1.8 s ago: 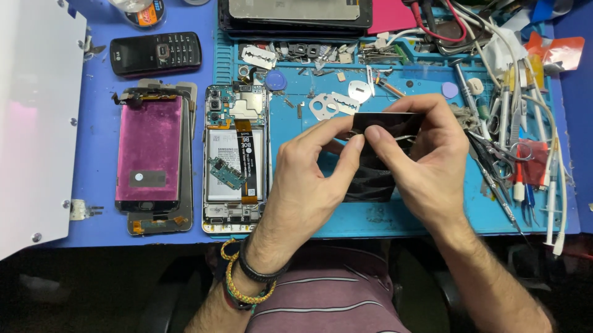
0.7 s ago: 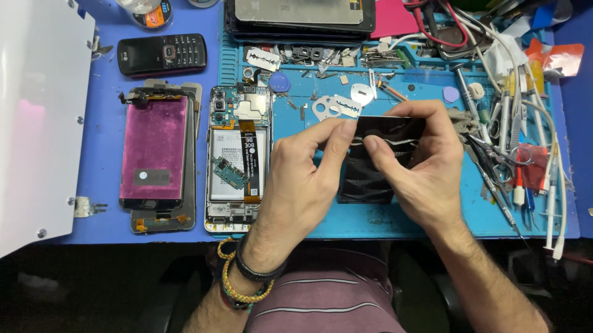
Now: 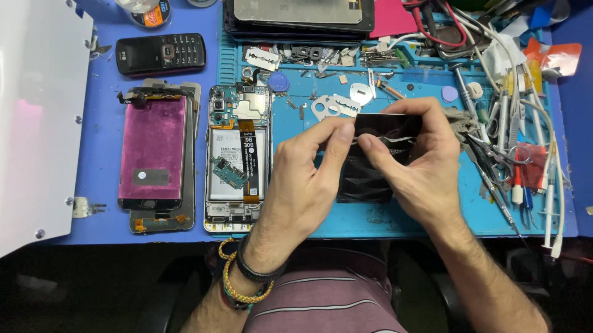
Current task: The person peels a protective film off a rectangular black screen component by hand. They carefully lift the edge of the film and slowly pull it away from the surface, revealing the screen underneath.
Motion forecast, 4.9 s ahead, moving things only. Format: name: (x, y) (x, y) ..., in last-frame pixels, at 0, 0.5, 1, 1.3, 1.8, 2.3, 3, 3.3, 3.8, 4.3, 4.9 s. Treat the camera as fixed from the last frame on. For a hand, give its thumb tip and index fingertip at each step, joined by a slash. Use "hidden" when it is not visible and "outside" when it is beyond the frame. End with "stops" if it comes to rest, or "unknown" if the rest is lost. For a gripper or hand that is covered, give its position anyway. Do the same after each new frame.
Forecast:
left hand: (348, 132)/(355, 129) (353, 146)/(358, 124) (357, 138)/(358, 129) (358, 147)/(362, 124) (366, 139)/(363, 131) (359, 134)/(359, 130) (370, 144)/(366, 127) (375, 137)/(363, 130) (378, 144)/(369, 138) (384, 146)/(371, 134) (386, 145)/(374, 130)
right hand: (365, 145)/(388, 115) (371, 141)/(387, 114) (367, 149)/(389, 111) (377, 140)/(387, 110) (374, 146)/(389, 110) (382, 140)/(399, 105) (385, 142)/(404, 105) (386, 151)/(404, 108) (396, 142)/(408, 126) (405, 145)/(403, 133) (402, 149)/(399, 128)

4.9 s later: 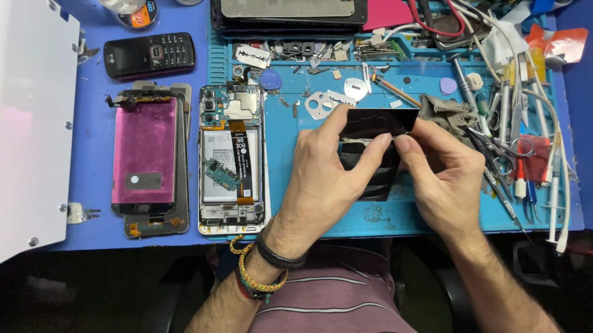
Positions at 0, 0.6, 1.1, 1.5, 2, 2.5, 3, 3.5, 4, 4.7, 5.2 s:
left hand: (383, 141)/(370, 126) (392, 141)/(378, 125) (387, 145)/(372, 128) (383, 140)/(373, 123) (386, 136)/(376, 126) (391, 150)/(379, 102) (395, 144)/(377, 107) (385, 147)/(377, 106) (388, 153)/(378, 108) (389, 157)/(377, 110) (370, 134)/(365, 113)
right hand: (402, 144)/(398, 122) (408, 140)/(405, 128) (411, 132)/(413, 125) (407, 143)/(409, 125) (407, 139)/(408, 127) (411, 147)/(407, 127) (401, 155)/(403, 127) (407, 143)/(409, 125) (410, 150)/(407, 132) (406, 150)/(406, 134) (400, 152)/(399, 134)

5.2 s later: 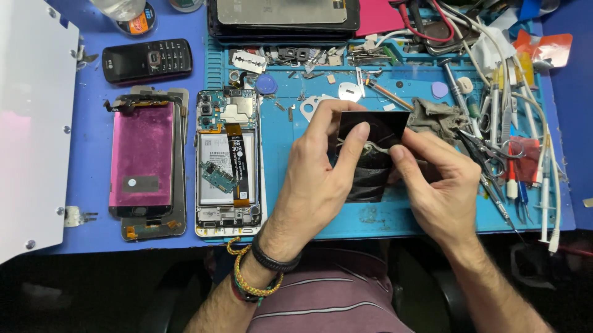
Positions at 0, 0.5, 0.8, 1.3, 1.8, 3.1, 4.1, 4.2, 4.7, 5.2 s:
left hand: (366, 136)/(361, 116) (364, 157)/(362, 112) (368, 142)/(365, 116) (365, 154)/(365, 114) (363, 155)/(364, 113) (350, 138)/(351, 116) (343, 142)/(351, 117) (342, 145)/(350, 116) (341, 138)/(349, 120) (340, 153)/(348, 118)
right hand: (396, 155)/(396, 137) (379, 145)/(394, 103) (377, 156)/(397, 106) (381, 147)/(397, 104) (382, 152)/(396, 106) (365, 156)/(399, 106) (365, 154)/(391, 105) (367, 149)/(392, 106) (357, 154)/(388, 107) (359, 146)/(386, 107)

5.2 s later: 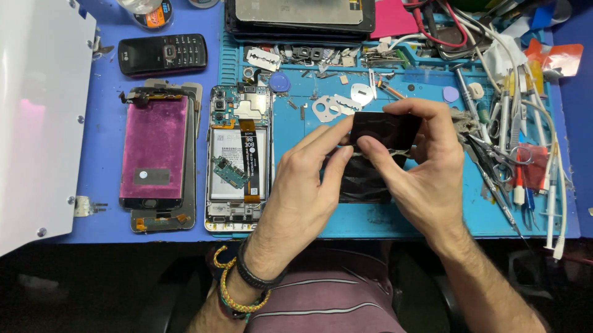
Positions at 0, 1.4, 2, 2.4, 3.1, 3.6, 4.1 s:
left hand: (347, 154)/(356, 120) (351, 157)/(352, 118) (353, 151)/(357, 121) (351, 165)/(355, 122) (358, 162)/(357, 120) (370, 155)/(364, 127) (368, 157)/(363, 125)
right hand: (364, 148)/(393, 110) (372, 156)/(392, 110) (365, 165)/(393, 110) (362, 157)/(394, 109) (379, 154)/(394, 112) (382, 164)/(395, 111) (386, 156)/(426, 101)

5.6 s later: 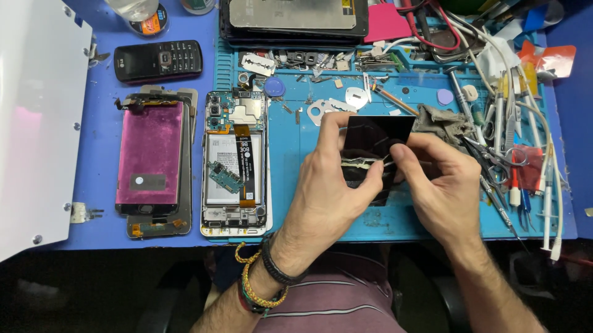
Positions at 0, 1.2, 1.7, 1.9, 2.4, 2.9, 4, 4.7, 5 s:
left hand: (376, 168)/(355, 118) (386, 161)/(365, 115) (394, 161)/(368, 116) (391, 160)/(366, 110) (387, 168)/(352, 95) (385, 166)/(367, 130) (373, 165)/(363, 134) (377, 170)/(362, 120) (367, 162)/(360, 136)
right hand: (399, 155)/(396, 144) (403, 166)/(397, 141) (403, 162)/(405, 141) (402, 168)/(406, 140) (402, 163)/(403, 142) (408, 167)/(405, 145) (394, 167)/(401, 138) (399, 167)/(405, 140) (400, 172)/(402, 143)

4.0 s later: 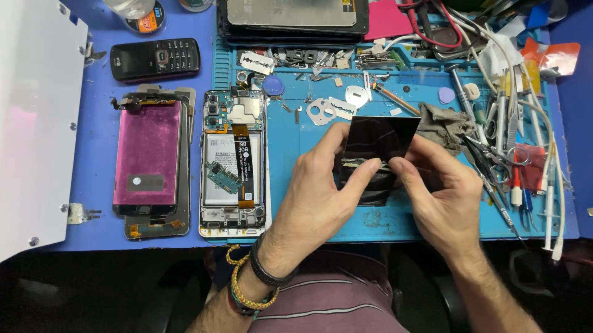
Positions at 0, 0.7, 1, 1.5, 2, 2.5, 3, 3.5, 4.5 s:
left hand: (373, 165)/(363, 134) (377, 171)/(362, 120) (367, 163)/(360, 136) (364, 165)/(364, 134) (354, 174)/(357, 133) (346, 159)/(354, 135) (342, 179)/(349, 135) (345, 166)/(350, 141) (341, 174)/(349, 140)
right hand: (395, 167)/(402, 138) (399, 167)/(405, 140) (400, 172)/(402, 143) (379, 173)/(394, 130) (382, 171)/(397, 120) (366, 174)/(396, 123) (354, 164)/(394, 98) (356, 179)/(391, 127) (363, 168)/(387, 117)

